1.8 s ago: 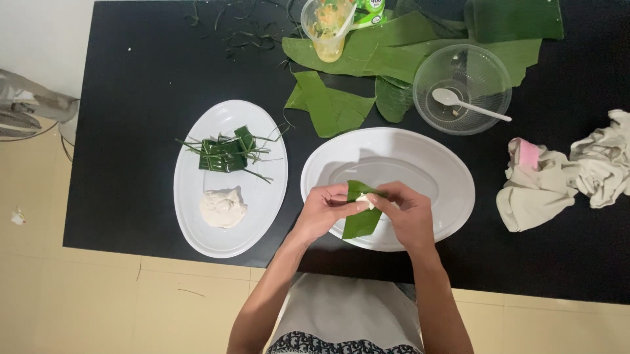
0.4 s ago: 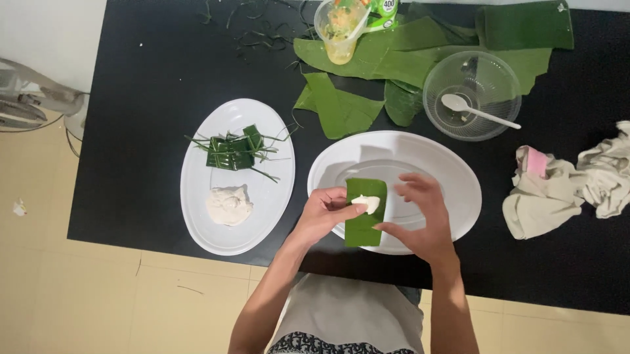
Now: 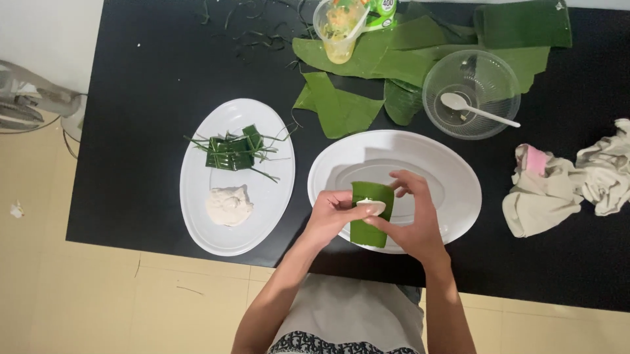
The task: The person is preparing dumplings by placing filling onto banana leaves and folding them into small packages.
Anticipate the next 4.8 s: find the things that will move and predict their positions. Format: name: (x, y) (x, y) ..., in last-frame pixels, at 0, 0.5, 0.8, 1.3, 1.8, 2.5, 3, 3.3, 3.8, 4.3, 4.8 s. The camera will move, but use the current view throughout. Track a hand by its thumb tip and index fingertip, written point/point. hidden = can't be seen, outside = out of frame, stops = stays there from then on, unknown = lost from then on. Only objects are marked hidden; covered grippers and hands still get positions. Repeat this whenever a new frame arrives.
left hand: (374, 209)/(373, 202) (371, 202)/(370, 202) (358, 184)/(364, 201) (353, 189)/(360, 208) (350, 189)/(358, 204) (361, 194)/(361, 198) (358, 195)/(359, 205) (374, 204)/(377, 203) (368, 210)/(373, 197) (367, 211)/(370, 198) (366, 205)/(367, 196)
right hand: (367, 218)/(396, 174) (365, 212)/(369, 197) (359, 215)/(366, 192) (353, 222)/(360, 195) (360, 208)/(358, 200) (378, 205)/(390, 180) (366, 211)/(372, 200) (366, 219)/(380, 195) (370, 209)/(381, 196) (371, 204)/(375, 194) (372, 204)/(372, 201)

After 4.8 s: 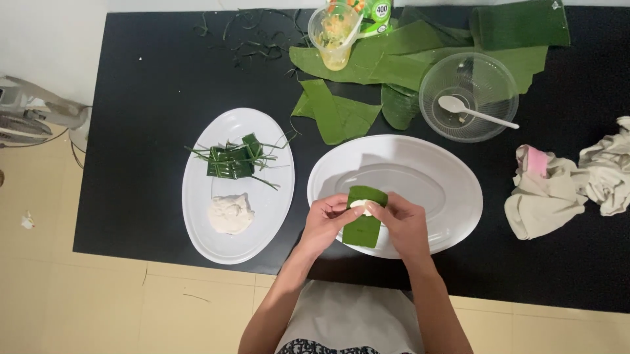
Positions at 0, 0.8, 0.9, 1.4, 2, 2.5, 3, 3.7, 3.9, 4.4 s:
rectangular banana leaf wrapper: (364, 217) (367, 215) (366, 214) (366, 211) (365, 219) (362, 212) (358, 214) (350, 216) (351, 212) (317, 194)
small piece of white dough: (364, 206) (366, 203) (365, 203) (366, 202) (366, 205) (363, 204) (357, 204) (350, 205) (351, 205) (312, 182)
left hand: (365, 211)/(366, 202) (362, 212)/(360, 207) (364, 204)/(366, 202) (355, 202)/(359, 203) (346, 198)/(354, 212) (355, 202)/(359, 197) (361, 217)/(359, 200) (352, 214)/(350, 199) (354, 216)/(350, 200) (294, 184)/(320, 170)
right hand: (372, 209)/(372, 206) (371, 203)/(371, 201) (365, 206)/(367, 200) (369, 210)/(372, 201) (367, 216)/(362, 215) (374, 215)/(389, 186) (373, 196)/(372, 198) (364, 194)/(366, 199) (368, 189)/(367, 194) (353, 28)/(371, 21)

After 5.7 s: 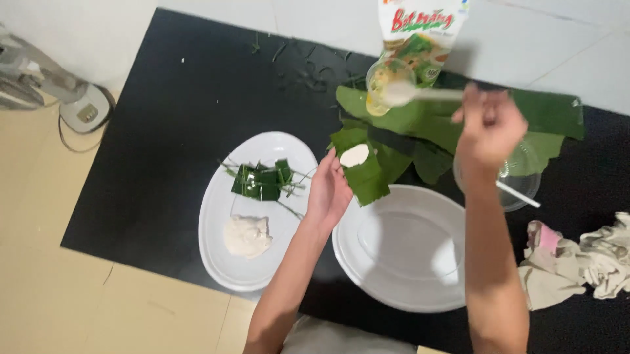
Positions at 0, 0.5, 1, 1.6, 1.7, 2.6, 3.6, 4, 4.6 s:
rectangular banana leaf wrapper: (360, 167) (383, 214) (383, 236) (385, 243) (381, 240) (383, 238) (352, 230) (361, 248) (354, 255)
small piece of white dough: (354, 155) (378, 203) (382, 225) (381, 234) (377, 231) (381, 229) (349, 221) (357, 238) (352, 246)
white plastic filling spoon: (433, 94) (424, 212) (428, 241) (443, 230) (434, 230) (406, 225) (398, 94) stops
left hand: (336, 149)/(338, 165) (352, 192)/(382, 190) (367, 222)/(384, 221) (362, 226)/(369, 245) (350, 228)/(371, 233) (350, 219)/(382, 217) (332, 230)/(351, 212) (351, 253)/(361, 229) (358, 266)/(361, 234)
right hand: (472, 87)/(461, 108) (458, 215)/(454, 224) (470, 263)/(471, 265) (506, 244)/(499, 252) (489, 236)/(484, 246) (450, 229)/(445, 244) (404, 153)/(403, 165) (378, 221)/(378, 222) (370, 237)/(368, 231)

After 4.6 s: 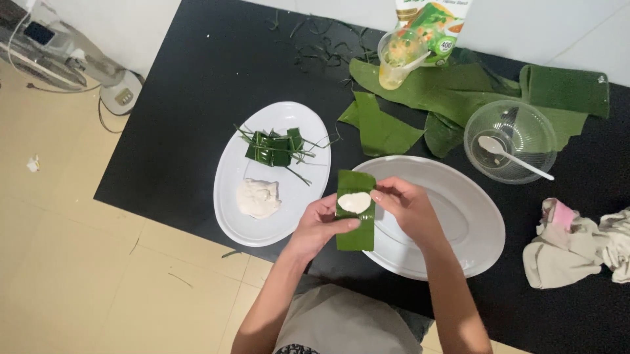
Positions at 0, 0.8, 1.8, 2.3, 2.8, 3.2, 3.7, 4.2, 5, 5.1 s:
rectangular banana leaf wrapper: (355, 210) (393, 231) (402, 237) (402, 235) (398, 227) (403, 222) (402, 226) (403, 225) (395, 215) (394, 209)
small piece of white dough: (354, 203) (395, 216) hidden hidden hidden hidden hidden hidden hidden hidden
left hand: (359, 220)/(363, 192) (395, 219)/(398, 218) (396, 226)/(399, 202) (378, 206)/(404, 207) (396, 217)/(403, 194) (407, 225)/(406, 208) (395, 214)/(398, 216) (400, 227)/(403, 205) (399, 211)/(396, 199) (404, 210)/(401, 202)
right hand: (372, 194)/(371, 190) (412, 208)/(410, 203) (414, 219)/(417, 214) (417, 223)/(414, 223) (414, 222)/(416, 212) (413, 219)/(424, 213) (413, 225)/(418, 218) (431, 245)/(431, 201) (402, 219)/(406, 216) (400, 217)/(404, 216)

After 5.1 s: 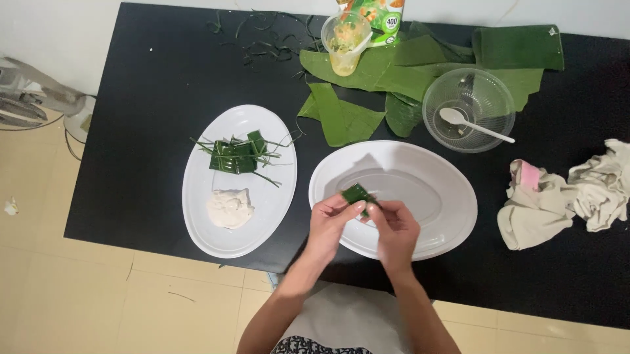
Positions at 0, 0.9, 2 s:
rectangular banana leaf wrapper: (359, 200) (358, 205) (243, 165)
left hand: (366, 200)/(364, 192) (351, 193)/(343, 168) (242, 164)/(247, 160)
right hand: (368, 206)/(372, 204) (362, 212)/(366, 211) (273, 48)/(267, 46)

